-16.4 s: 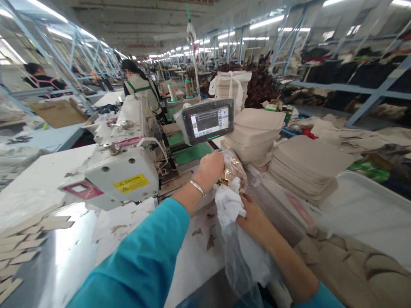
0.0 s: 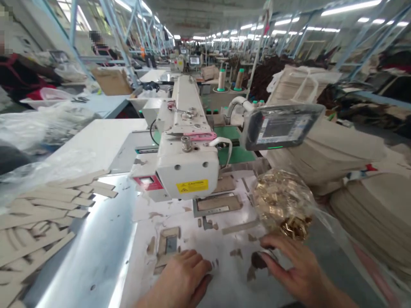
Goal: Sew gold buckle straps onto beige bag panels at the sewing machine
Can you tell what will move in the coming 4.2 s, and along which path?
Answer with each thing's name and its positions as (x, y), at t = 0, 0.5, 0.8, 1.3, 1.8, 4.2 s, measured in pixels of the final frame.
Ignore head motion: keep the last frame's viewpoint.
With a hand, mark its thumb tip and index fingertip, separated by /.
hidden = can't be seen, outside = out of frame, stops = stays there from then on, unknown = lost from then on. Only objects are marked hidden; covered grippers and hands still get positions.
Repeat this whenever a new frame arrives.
clear bag of gold buckles: (284, 204) (284, 204) (284, 204) (297, 220) (275, 190) (285, 180)
left hand: (206, 276)/(210, 279) (199, 291)/(202, 295) (259, 287)/(247, 234) (291, 239)/(285, 210) (272, 208)/(263, 186) unknown
right hand: (265, 254)/(260, 244) (258, 228)/(250, 214) (302, 228)/(343, 213) (327, 239)/(322, 234) (289, 195)/(290, 194) unknown

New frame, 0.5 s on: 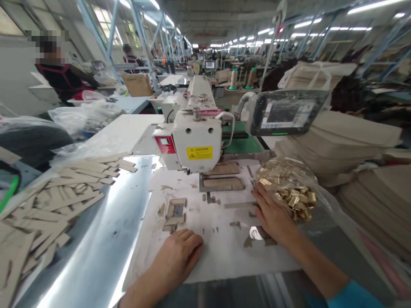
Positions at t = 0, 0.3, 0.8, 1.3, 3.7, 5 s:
clear bag of gold buckles: (288, 188) (288, 188) (299, 203) (279, 176) (280, 166) (280, 166)
left hand: (199, 245)/(202, 251) (253, 246)/(246, 205) (290, 219)/(286, 192) (274, 193)/(267, 172) unknown
right hand: (258, 205)/(251, 194) (301, 207)/(343, 192) (328, 221)/(324, 218) (291, 179)/(293, 179) unknown

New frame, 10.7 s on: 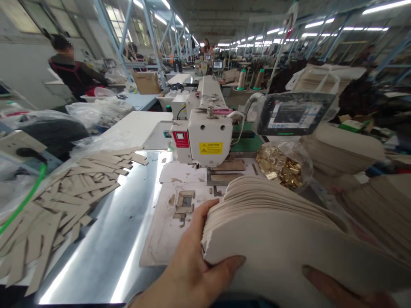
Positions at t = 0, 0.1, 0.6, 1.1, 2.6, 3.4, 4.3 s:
stack of beige bag panels: (295, 244) (264, 250) (247, 252) (250, 259) (247, 242) stops
single beige bag panel: hidden hidden hidden hidden (257, 194) (236, 182) (237, 181)
left hand: (236, 251)/(222, 204) (232, 255)/(220, 212) (225, 237)/(216, 209) (223, 227)/(223, 208) (231, 218)/(233, 200) (209, 208)/(220, 198) (214, 211)/(225, 197)

